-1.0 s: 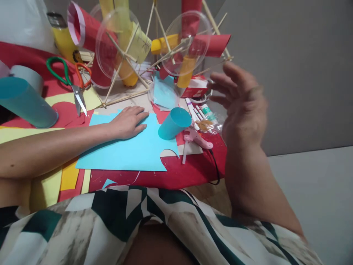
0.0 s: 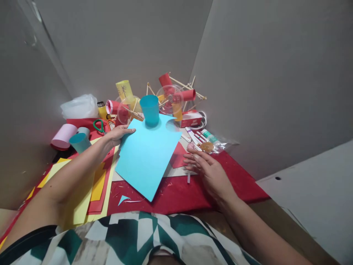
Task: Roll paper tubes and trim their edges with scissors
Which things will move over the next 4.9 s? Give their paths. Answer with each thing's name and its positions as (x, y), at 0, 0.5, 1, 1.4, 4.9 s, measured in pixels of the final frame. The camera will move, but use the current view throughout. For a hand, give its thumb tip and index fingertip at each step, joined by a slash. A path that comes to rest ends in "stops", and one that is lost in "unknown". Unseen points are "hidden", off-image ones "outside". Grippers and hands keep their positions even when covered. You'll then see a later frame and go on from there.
light blue paper sheet: (148, 155) (160, 147) (165, 161) (161, 161) (164, 148)
light blue paper tube: (150, 110) (141, 104) (147, 110) (148, 113) (130, 156)
left hand: (139, 132)/(138, 131) (140, 137)/(138, 133) (136, 141)/(142, 131) (128, 132)/(136, 128) (135, 143)/(138, 145)
right hand: (193, 153)/(189, 150) (179, 155)/(178, 152) (187, 162)/(183, 155) (187, 160)/(184, 153) (122, 161)/(116, 146)

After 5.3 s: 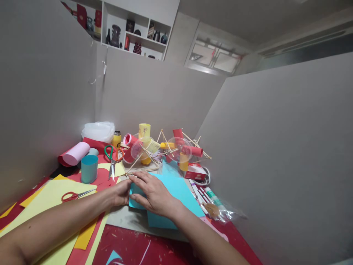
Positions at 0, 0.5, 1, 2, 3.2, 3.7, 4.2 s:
light blue paper sheet: (172, 194) (171, 196) (166, 197) stops
light blue paper tube: (138, 193) (141, 190) (144, 184) (149, 187) (149, 188) stops
right hand: (130, 198)/(128, 178) (137, 195)/(135, 168) (181, 188)/(175, 175) (176, 187)/(173, 196) (170, 191)/(169, 198) (170, 190)/(168, 198) (169, 191)/(166, 198)

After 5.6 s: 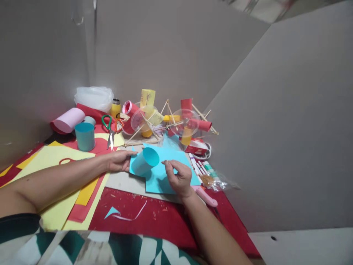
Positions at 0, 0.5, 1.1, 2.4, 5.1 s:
light blue paper tube: (145, 161) (148, 163) (137, 164) (145, 163) (145, 163)
right hand: (166, 162)/(162, 170) (163, 162)/(160, 141) (132, 167)/(132, 153) (207, 175)/(194, 163) (174, 188)/(167, 178)

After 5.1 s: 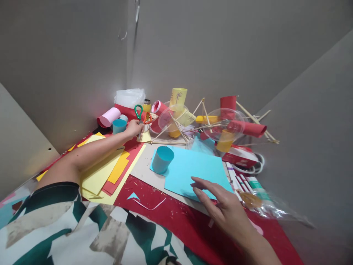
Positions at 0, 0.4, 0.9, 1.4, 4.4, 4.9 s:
large scissors with green and orange handles: (141, 122) (140, 121) (194, 163) (210, 198) (213, 188) (227, 158)
left hand: (145, 122)/(144, 126) (139, 126)/(138, 128) (174, 173)/(171, 175) (208, 189)/(198, 186) (164, 152)/(163, 150) (157, 149)/(156, 148)
right hand: (196, 189)/(190, 178) (201, 189)/(192, 182) (219, 175)/(208, 154) (221, 204)/(218, 190) (191, 189)/(188, 194) (199, 169)/(202, 170)

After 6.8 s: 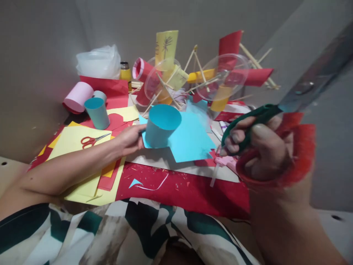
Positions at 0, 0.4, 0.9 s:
light blue paper sheet: (185, 135) (180, 128) (199, 88)
light blue paper tube: (162, 126) (145, 110) (123, 63)
large scissors with green and orange handles: (287, 110) (213, 217) (207, 196)
left hand: (154, 126)/(158, 130) (144, 118)/(156, 113) (124, 83)/(140, 53)
right hand: (243, 122)/(238, 129) (215, 247)/(201, 210) (201, 219)/(207, 208)

